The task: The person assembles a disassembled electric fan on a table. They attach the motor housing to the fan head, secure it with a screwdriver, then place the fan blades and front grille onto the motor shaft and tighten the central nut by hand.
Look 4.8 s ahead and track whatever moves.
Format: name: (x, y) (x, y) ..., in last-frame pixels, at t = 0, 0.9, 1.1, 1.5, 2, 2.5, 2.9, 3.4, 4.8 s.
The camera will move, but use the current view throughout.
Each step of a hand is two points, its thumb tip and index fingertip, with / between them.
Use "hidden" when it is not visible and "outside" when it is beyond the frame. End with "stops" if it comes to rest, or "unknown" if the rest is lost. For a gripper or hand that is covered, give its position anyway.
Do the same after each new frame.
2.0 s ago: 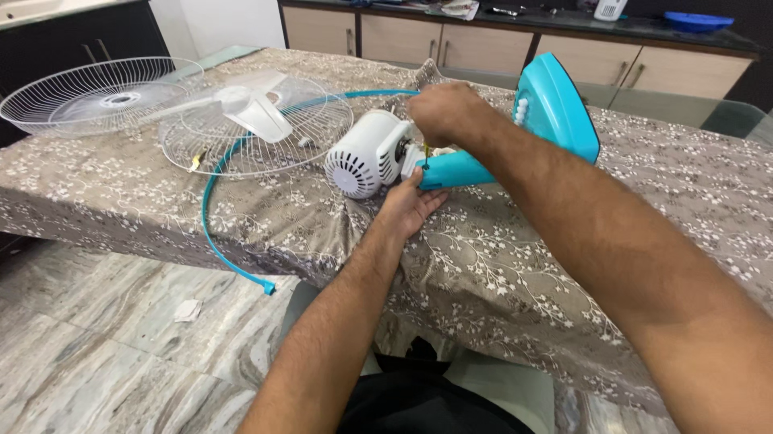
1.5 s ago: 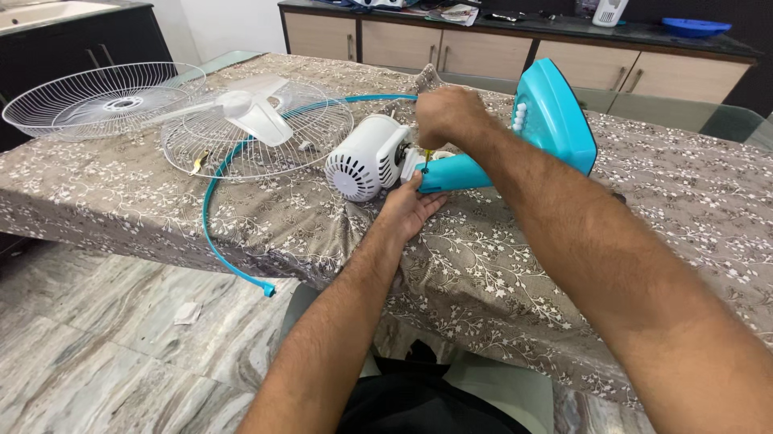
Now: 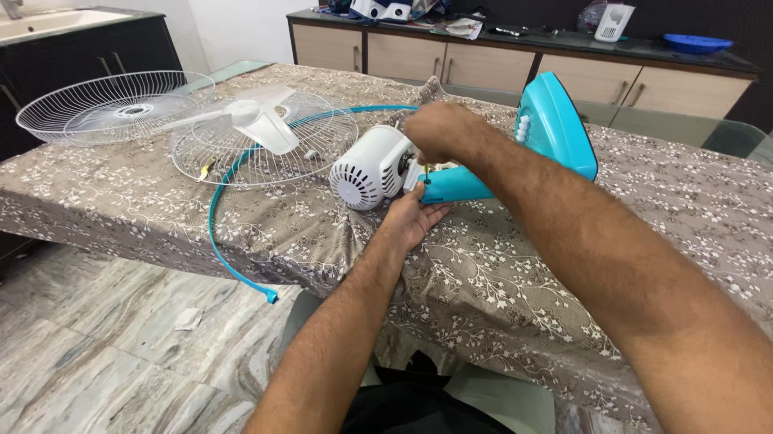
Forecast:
teal fan stand with white motor: (465, 183) (475, 180) (493, 180) (480, 173) (484, 180) (489, 179) stops
yellow screwdriver: (426, 165) (445, 125) (443, 135) (425, 145) (428, 167) (428, 168) (431, 170) (430, 170) (438, 151)
left hand: (420, 182)/(432, 186) (415, 146)/(417, 168) (359, 130)/(357, 137) (368, 163)/(344, 161) (369, 164)/(347, 159) (368, 166)/(345, 168) (370, 165)/(345, 160) (368, 164)/(346, 167) (392, 177)/(342, 161)
right hand: (428, 166)/(433, 150) (452, 128)/(458, 128) (453, 147)/(453, 134) (437, 159)/(440, 145) (439, 177)/(441, 161) (439, 178)/(442, 163) (438, 181)/(441, 163) (436, 182)/(438, 165) (449, 167)/(449, 145)

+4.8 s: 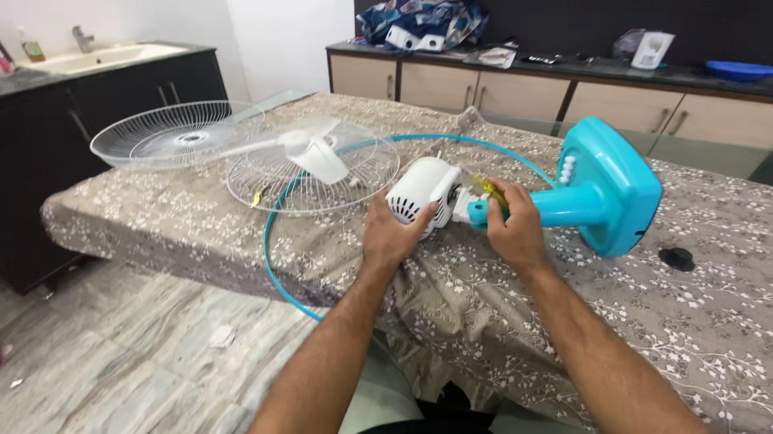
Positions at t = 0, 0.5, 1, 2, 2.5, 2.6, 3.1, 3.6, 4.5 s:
teal fan stand with white motor: (535, 209) (536, 203) (536, 206) (542, 203) (541, 197) (540, 197) (550, 188) (556, 196) (558, 200)
yellow screwdriver: (488, 188) (518, 209) (490, 242) (483, 243) stops
left hand: (433, 208)/(384, 191) (458, 224)/(393, 190) (447, 242)/(398, 189) (463, 238)/(421, 187) (446, 209)/(398, 191) (428, 188)/(389, 198) (441, 204)/(426, 203) (452, 221)/(402, 170) (457, 217)/(415, 159)
right hand: (492, 201)/(492, 179) (508, 215)/(510, 211) (505, 251)/(512, 240) (545, 198)/(542, 201) (543, 199)/(543, 197) (544, 201)/(543, 199) (554, 198)/(549, 194) (571, 192)/(545, 190) (590, 191)/(536, 198)

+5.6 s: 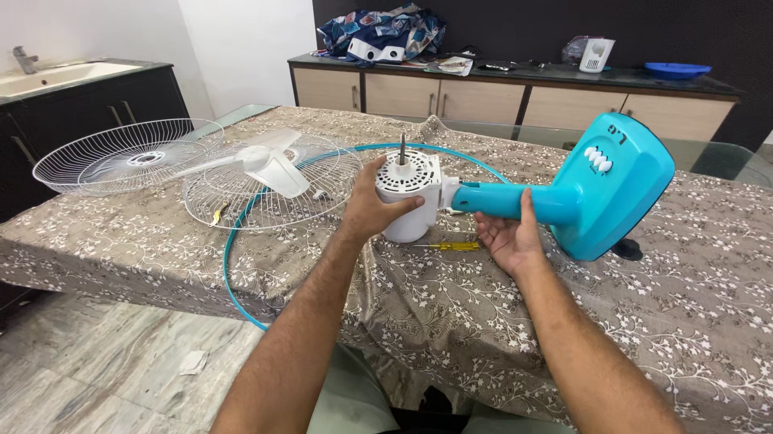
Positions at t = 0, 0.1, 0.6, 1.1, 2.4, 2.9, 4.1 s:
white fan blades: (255, 158) (255, 158) (255, 158) (255, 158) (276, 159) (281, 146) hidden
left hand: (421, 202)/(382, 159) (421, 199)/(383, 160) (424, 194)/(389, 157) (350, 153)/(334, 150) (305, 208)/(320, 185) (294, 175)/(297, 151) (295, 43)/(279, 6)
right hand: (531, 189)/(491, 202) (529, 191)/(493, 202) (532, 193)/(490, 206) (470, 212)/(465, 231) (459, 216)/(458, 236) (459, 221)/(459, 238) (506, 160)/(479, 184)

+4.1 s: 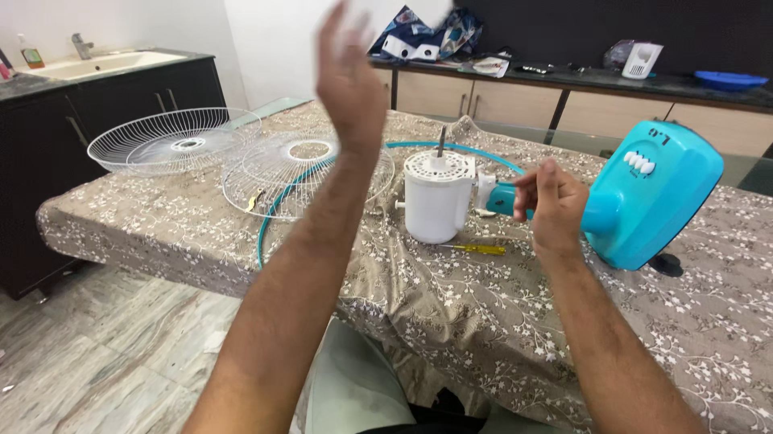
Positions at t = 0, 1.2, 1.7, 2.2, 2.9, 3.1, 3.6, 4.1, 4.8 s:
white fan blades: hidden (521, 178) (497, 171) stops
left hand: (354, 40)/(342, 5) (489, 170)/(484, 169) (375, 155)/(376, 161) (305, 191)/(299, 194) (265, 211)/(262, 213) (245, 216)/(241, 218) (213, 209)/(209, 209) (210, 192)/(202, 183) (218, 188)/(203, 167)
right hand: (553, 164)/(520, 188) (543, 169)/(570, 150) (492, 171)/(493, 155) (349, 249)/(347, 232) (334, 262)/(333, 233) (329, 261)/(328, 232) (320, 247)/(319, 224) (326, 241)/(327, 220) (330, 242)/(333, 226)

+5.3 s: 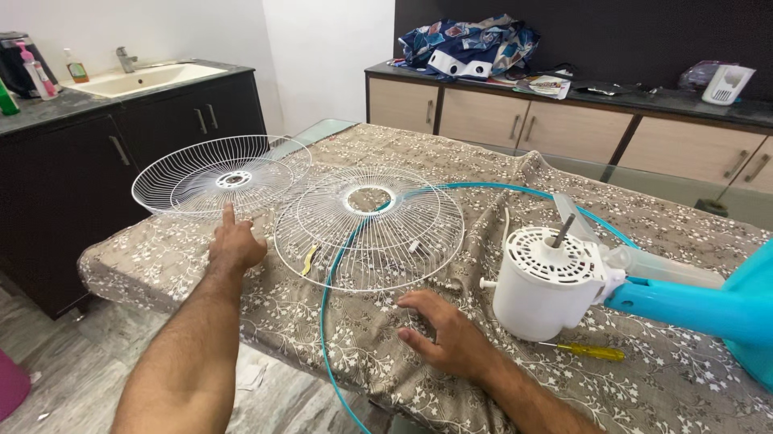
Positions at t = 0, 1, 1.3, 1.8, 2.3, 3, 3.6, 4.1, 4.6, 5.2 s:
white wire rear grille: (228, 177) (221, 188) (219, 185) (232, 189) (297, 160) (584, 187) (615, 252) (647, 226) (620, 260) (591, 278)
left hand: (265, 243)/(247, 223) (241, 225)/(236, 213) (234, 210)/(217, 212) (262, 222)/(242, 209) (335, 174)/(314, 154) (591, 279)/(584, 240) (636, 396)/(638, 355) (638, 330)/(639, 284) (613, 366)/(615, 324) (546, 389)/(548, 350)
right hand: (399, 333)/(400, 307) (400, 334)/(402, 314) (399, 337)/(401, 318) (399, 342)/(402, 326) (421, 348)/(421, 332) (582, 311)/(554, 306) (593, 306)/(568, 308) (587, 320)/(560, 315) (581, 322)/(555, 315) (570, 318)/(555, 322)

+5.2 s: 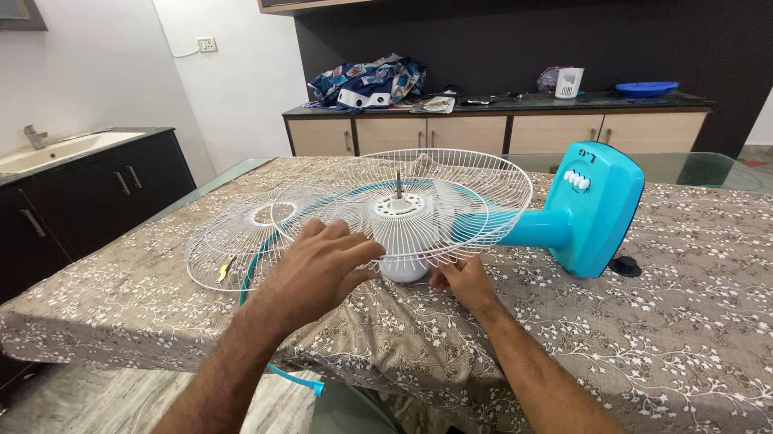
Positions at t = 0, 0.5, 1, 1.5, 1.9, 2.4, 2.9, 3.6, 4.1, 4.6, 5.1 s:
white plastic ring nut: hidden hidden hidden hidden hidden hidden hidden hidden hidden (494, 295) (419, 182)
left hand: (380, 285)/(381, 260) (390, 209)/(376, 186) (399, 203)/(392, 196) (235, 176)/(240, 183) (312, 262)/(313, 260) (350, 275)/(340, 281) (351, 277)/(338, 276) (355, 285)/(348, 286) (369, 280)/(363, 271) (215, 216)/(222, 214) (438, 208)/(431, 165)
right hand: (437, 256)/(430, 264) (465, 244)/(457, 261) (471, 235)/(455, 246) (458, 253)/(452, 264) (454, 267)/(457, 263) (448, 271)/(456, 261) (446, 255)/(447, 253) (453, 268)/(455, 258) (465, 282)/(475, 279) (479, 268)/(484, 291) (417, 165)/(422, 185)

